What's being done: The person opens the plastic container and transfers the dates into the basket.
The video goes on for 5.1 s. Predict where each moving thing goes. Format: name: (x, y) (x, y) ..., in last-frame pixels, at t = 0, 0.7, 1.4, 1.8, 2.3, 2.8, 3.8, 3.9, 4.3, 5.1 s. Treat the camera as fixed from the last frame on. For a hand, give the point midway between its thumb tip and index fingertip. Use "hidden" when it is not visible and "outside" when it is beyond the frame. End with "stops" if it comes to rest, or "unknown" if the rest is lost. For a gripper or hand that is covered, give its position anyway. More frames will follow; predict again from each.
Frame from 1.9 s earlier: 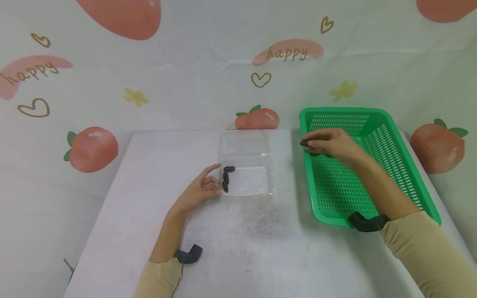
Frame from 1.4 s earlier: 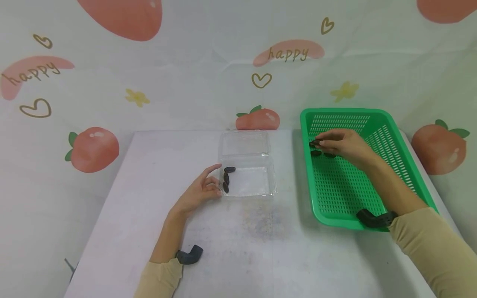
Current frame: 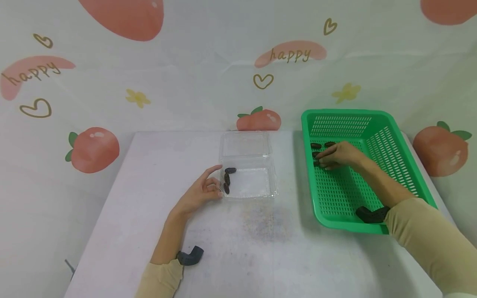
dark brown date: (227, 189) (227, 189) (227, 189) (227, 189) (227, 189) (227, 189) (237, 175) (243, 172) (268, 161) (319, 154)
right hand: (319, 160) (319, 141) (282, 150) (253, 164) (231, 177) (228, 185) (236, 176) (242, 172) (267, 160) (324, 153)

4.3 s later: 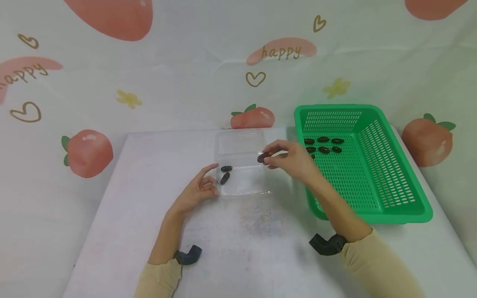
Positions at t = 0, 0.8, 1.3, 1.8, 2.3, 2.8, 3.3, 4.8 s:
dark brown date: (262, 157) (312, 149) (324, 153) (325, 157) stops
right hand: (262, 157) (317, 148) (328, 152) (330, 156) (329, 158) (332, 154) (325, 149) (239, 167)

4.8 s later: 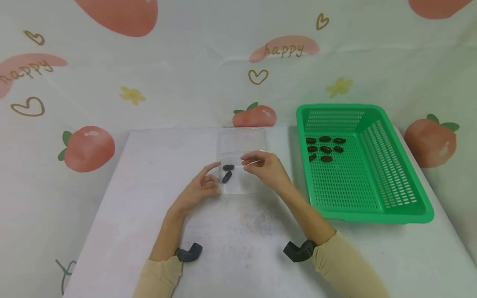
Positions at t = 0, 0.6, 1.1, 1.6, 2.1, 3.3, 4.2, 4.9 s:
dark brown date: (227, 176) (227, 176) (227, 179) (227, 183) (226, 180) (261, 156) (321, 151) (339, 151)
right hand: (241, 164) (230, 169) (229, 174) (227, 181) (226, 179) (264, 154) (326, 149) (344, 151)

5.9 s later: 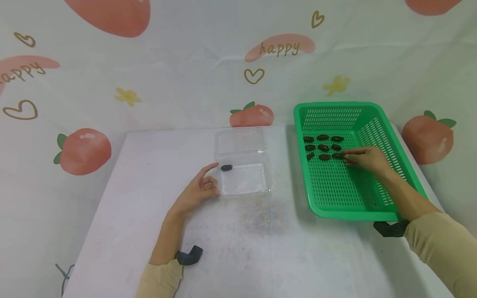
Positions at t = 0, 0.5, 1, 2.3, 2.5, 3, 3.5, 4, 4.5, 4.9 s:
right hand: (344, 154) (347, 148) (332, 146) (236, 168) (234, 168) (230, 171) (224, 172) (223, 172) (224, 168) (229, 167)

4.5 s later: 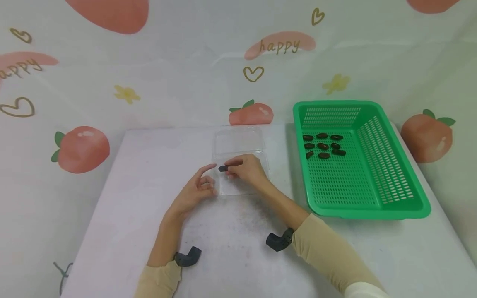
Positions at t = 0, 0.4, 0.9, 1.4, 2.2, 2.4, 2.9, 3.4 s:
dark brown date: (224, 168) (228, 165) (258, 152) (291, 151) (325, 152) (326, 154) (324, 161) (324, 164)
right hand: (224, 167) (228, 166) (261, 152) (295, 150) (327, 152) (329, 153) (328, 160) (329, 163)

